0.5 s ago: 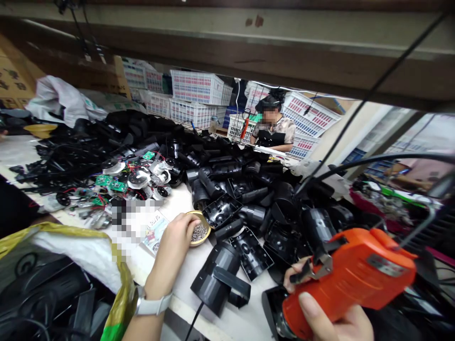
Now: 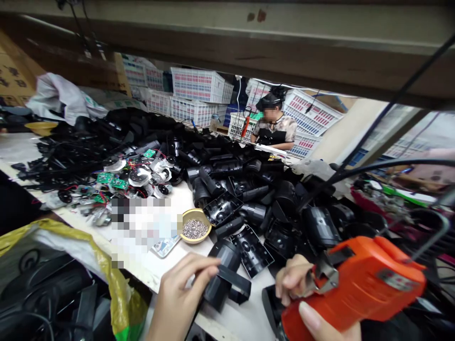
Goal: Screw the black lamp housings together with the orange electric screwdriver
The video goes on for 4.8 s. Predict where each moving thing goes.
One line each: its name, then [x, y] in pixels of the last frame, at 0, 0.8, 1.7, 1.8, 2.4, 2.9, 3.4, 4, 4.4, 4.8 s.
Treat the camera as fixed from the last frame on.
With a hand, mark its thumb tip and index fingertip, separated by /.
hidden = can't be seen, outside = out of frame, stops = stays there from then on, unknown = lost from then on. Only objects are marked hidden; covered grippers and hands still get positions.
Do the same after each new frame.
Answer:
orange electric screwdriver: hidden [344, 283] [314, 229] [308, 225] [290, 217] [296, 217] [293, 217] [292, 214] [294, 213] [296, 216]
left hand: [212, 265]/[217, 262] [214, 299]/[215, 299] [220, 297]/[216, 253] [220, 297]/[217, 254] [218, 296]/[218, 253] stops

